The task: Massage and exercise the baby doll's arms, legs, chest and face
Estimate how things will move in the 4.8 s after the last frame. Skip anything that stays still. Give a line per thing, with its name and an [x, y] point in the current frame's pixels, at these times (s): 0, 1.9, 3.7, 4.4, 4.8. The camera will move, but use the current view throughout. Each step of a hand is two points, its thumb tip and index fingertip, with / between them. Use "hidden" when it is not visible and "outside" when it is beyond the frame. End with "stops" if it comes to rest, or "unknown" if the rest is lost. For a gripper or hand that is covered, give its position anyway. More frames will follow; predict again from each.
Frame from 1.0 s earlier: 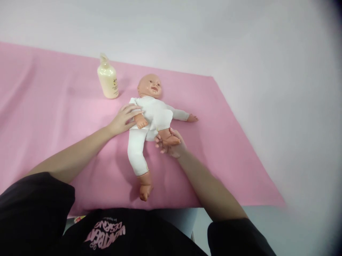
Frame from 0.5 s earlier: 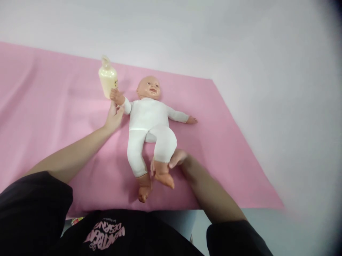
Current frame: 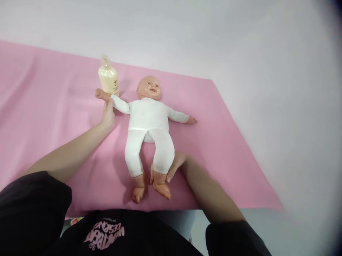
left hand: [111, 96]/[113, 92] [113, 99]/[114, 92] [124, 107]/[123, 95] [136, 116]/[136, 107] [117, 101]/[115, 98]
right hand: [173, 186]/[157, 182] [167, 179]/[155, 177] [185, 161]/[167, 170] [173, 135]/[162, 148] [166, 168]/[155, 168]

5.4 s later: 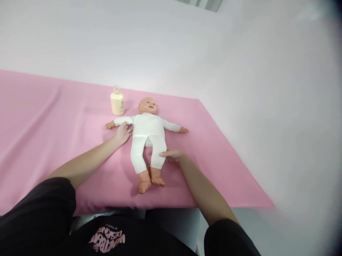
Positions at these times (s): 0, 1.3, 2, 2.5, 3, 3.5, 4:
left hand: [127, 121]/[130, 121] [145, 176]/[156, 172] [138, 182]/[148, 183] [128, 169]/[137, 180] [128, 142]/[130, 156] [131, 138]/[140, 149] [133, 157]/[142, 170]
right hand: [159, 155]/[152, 156] [175, 130]/[170, 129] [179, 124]/[177, 122] [178, 122]/[179, 119] [160, 130]/[161, 123] [156, 134]/[151, 130] [165, 127]/[169, 120]

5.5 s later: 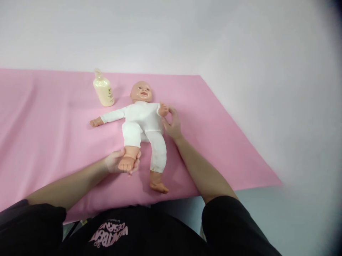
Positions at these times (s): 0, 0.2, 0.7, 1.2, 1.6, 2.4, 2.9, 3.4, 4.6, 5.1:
left hand: [123, 149]/[135, 157] [124, 174]/[138, 175] [120, 173]/[132, 177] [131, 138]/[136, 148] [129, 154]/[139, 161] [118, 152]/[131, 164] [131, 140]/[139, 148] [139, 179]/[147, 174] [128, 141]/[131, 150] [136, 177]/[140, 176]
right hand: [162, 117]/[163, 106] [176, 109]/[182, 101] [178, 108]/[186, 101] [154, 123]/[149, 117] [161, 116]/[164, 106] [168, 112]/[174, 103] [154, 123]/[151, 116] [180, 110]/[183, 106] [159, 119]/[161, 110] [178, 111]/[181, 109]

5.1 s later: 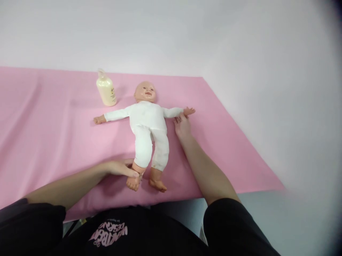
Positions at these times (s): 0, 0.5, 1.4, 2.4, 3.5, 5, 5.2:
left hand: [137, 177]/[141, 176] [121, 140]/[124, 154] [131, 166]/[140, 175] [129, 137]/[132, 151] [137, 182]/[145, 180] [130, 187]/[139, 183] [131, 187]/[141, 178]
right hand: [180, 112]/[182, 110] [175, 112]/[183, 106] [175, 112]/[180, 105] [163, 118]/[167, 108] [178, 111]/[182, 110] [181, 109]/[184, 108] [181, 110]/[182, 111]

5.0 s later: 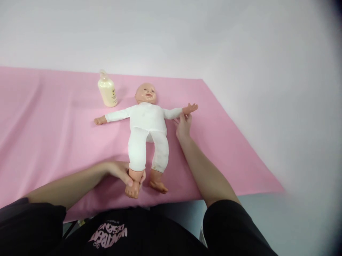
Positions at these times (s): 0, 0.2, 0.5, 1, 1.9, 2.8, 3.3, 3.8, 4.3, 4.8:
left hand: [130, 188]/[139, 183] [132, 187]/[141, 179] [120, 151]/[127, 166] [126, 137]/[130, 152] [133, 164]/[140, 171] [122, 145]/[127, 159] [134, 136]/[136, 148] unknown
right hand: [182, 111]/[185, 110] [182, 112]/[183, 112] [177, 112]/[183, 107] [157, 125]/[154, 119] [155, 126]/[151, 121] [155, 127]/[152, 121] [153, 127]/[148, 123] [155, 124]/[155, 116] [181, 113]/[180, 111] [152, 128]/[149, 121]

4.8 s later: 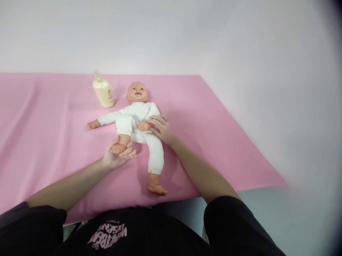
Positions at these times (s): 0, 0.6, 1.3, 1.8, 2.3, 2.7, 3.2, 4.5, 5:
left hand: [122, 133]/[125, 147] [133, 149]/[138, 159] [133, 165]/[136, 173] [130, 137]/[134, 150] unknown
right hand: [150, 127]/[147, 121] [152, 125]/[151, 116] [170, 112]/[176, 106] [151, 126]/[147, 123] [157, 119]/[161, 110] [176, 110]/[178, 108] [169, 112]/[178, 103] [179, 110]/[180, 109] [154, 125]/[152, 117]

